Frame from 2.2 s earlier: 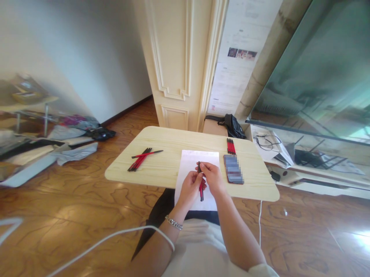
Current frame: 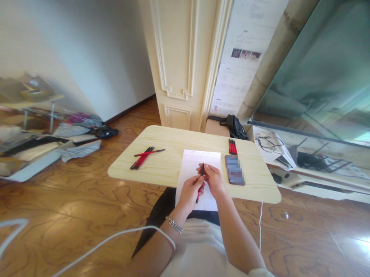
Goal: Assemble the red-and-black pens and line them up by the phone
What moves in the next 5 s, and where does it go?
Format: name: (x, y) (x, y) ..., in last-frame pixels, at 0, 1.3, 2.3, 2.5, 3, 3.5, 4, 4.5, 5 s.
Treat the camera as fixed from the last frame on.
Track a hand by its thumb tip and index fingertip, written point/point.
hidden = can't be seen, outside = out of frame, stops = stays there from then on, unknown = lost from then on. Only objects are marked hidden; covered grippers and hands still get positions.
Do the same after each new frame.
red pen barrel: (200, 186) (199, 188) (200, 187) (200, 188) (199, 187) (197, 192) stops
black pen tip section: (203, 168) (203, 170) (203, 169) (204, 169) (203, 169) (203, 160) (195, 165) stops
left hand: (204, 178)/(205, 183) (204, 178)/(205, 185) (205, 178)/(206, 183) (205, 178)/(206, 182) (204, 179)/(205, 182) (202, 180)/(204, 179) (196, 178)/(198, 178) (196, 177)/(198, 177) (199, 178)/(201, 178)
right hand: (206, 166)/(201, 165) (205, 168)/(203, 169) (206, 167)/(202, 166) (205, 168)/(202, 167) (204, 168)/(201, 167) (206, 158)/(203, 157) (194, 164)/(196, 163) (200, 160)/(198, 165) (202, 159)/(202, 165)

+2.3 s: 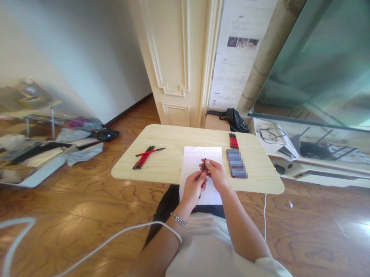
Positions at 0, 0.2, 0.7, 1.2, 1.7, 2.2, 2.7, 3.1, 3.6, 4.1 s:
red pen barrel: (202, 182) (202, 183) (202, 183) (200, 187) (195, 187) (196, 186) (198, 187) (197, 187) (199, 187) (199, 190)
black pen tip section: (205, 165) (205, 165) (204, 164) (204, 156) (197, 162) stops
left hand: (207, 173)/(208, 178) (206, 173)/(208, 177) (206, 174)/(207, 177) (203, 175)/(206, 175) (198, 174)/(200, 174) (197, 173)/(200, 172) (201, 174)/(202, 174) (200, 174)/(202, 174) (201, 174)/(204, 174) (203, 176)/(205, 175)
right hand: (207, 162)/(203, 162) (206, 164)/(204, 163) (205, 164)/(203, 162) (207, 154)/(204, 153) (196, 161)/(197, 160) (201, 156)/(199, 161) (203, 155)/(203, 160) (200, 162)/(203, 165) (201, 168)/(200, 171) (203, 158)/(205, 164)

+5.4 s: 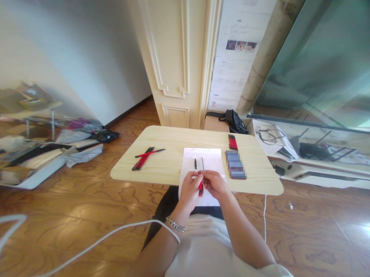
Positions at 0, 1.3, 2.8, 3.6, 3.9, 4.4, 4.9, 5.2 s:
red pen barrel: (201, 187) (201, 179) (212, 168) (211, 167) (213, 164) (204, 173) (197, 174) (196, 173)
right hand: (203, 173)/(198, 174) (204, 178)/(203, 177) (216, 174)/(213, 172) (214, 163)/(214, 163) (208, 161)/(213, 163) (206, 167)/(203, 169) (210, 163)/(207, 162) (207, 166)/(205, 165)

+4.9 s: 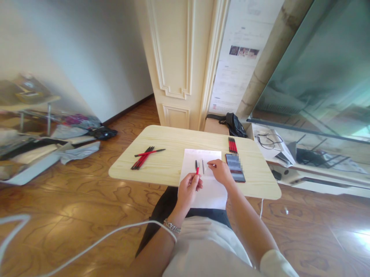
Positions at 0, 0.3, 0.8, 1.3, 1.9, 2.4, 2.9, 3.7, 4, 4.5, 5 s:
thin ink refill: (203, 167) (203, 167) (203, 165) (203, 165) (203, 165) (204, 162) (209, 158) (206, 165) stops
right hand: (210, 165)/(207, 164) (207, 168)/(205, 167) (208, 167)/(204, 167) (209, 170)/(203, 171) (204, 164)/(205, 166) (205, 161)/(205, 164) (213, 152)/(211, 152) (206, 166)/(205, 167) (207, 166)/(206, 169) (206, 166)/(205, 168) (204, 167)/(203, 169)

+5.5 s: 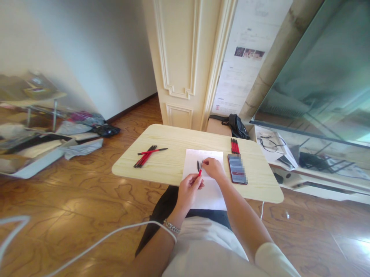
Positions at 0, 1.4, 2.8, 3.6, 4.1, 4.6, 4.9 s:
red pen barrel: (198, 176) (202, 176) (196, 176) (202, 177) (202, 177) (203, 179) (204, 181)
black pen tip section: (198, 165) (198, 165) (204, 162) (211, 154) (207, 163) (207, 165) (208, 166)
left hand: (201, 178)/(201, 177) (204, 179)/(204, 178) (199, 178)/(200, 178) (204, 180)/(204, 179) (204, 179)/(205, 179) (205, 179)/(207, 181) (206, 181)/(209, 184)
right hand: (203, 164)/(203, 164) (212, 153)/(210, 152) (203, 158)/(204, 159) (215, 150)/(214, 146) (208, 159)/(208, 154) (208, 164)/(207, 159) (208, 166)/(205, 162)

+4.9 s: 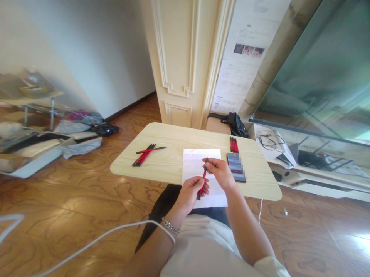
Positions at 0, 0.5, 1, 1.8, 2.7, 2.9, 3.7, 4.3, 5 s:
red pen barrel: (203, 179) (202, 178) (202, 180) (203, 181) (202, 179) (202, 179) (203, 169) (227, 170) (226, 162)
black pen tip section: (206, 165) (206, 165) (206, 166) (207, 167) (206, 168) (206, 168) (185, 171) (217, 178) (217, 172)
left hand: (205, 179)/(207, 182) (205, 179)/(203, 181) (206, 181)/(204, 183) (206, 181)/(206, 183) (206, 182)/(204, 184) (206, 183)/(204, 184) (204, 170)/(206, 169) (203, 176)/(201, 173) (198, 167)/(200, 164)
right hand: (207, 164)/(204, 160) (203, 165)/(207, 169) (206, 165)/(206, 167) (205, 166)/(207, 168) (205, 166)/(207, 170) (205, 165)/(207, 169) (214, 169)/(209, 169) (239, 157)/(231, 163) (239, 151)/(230, 156)

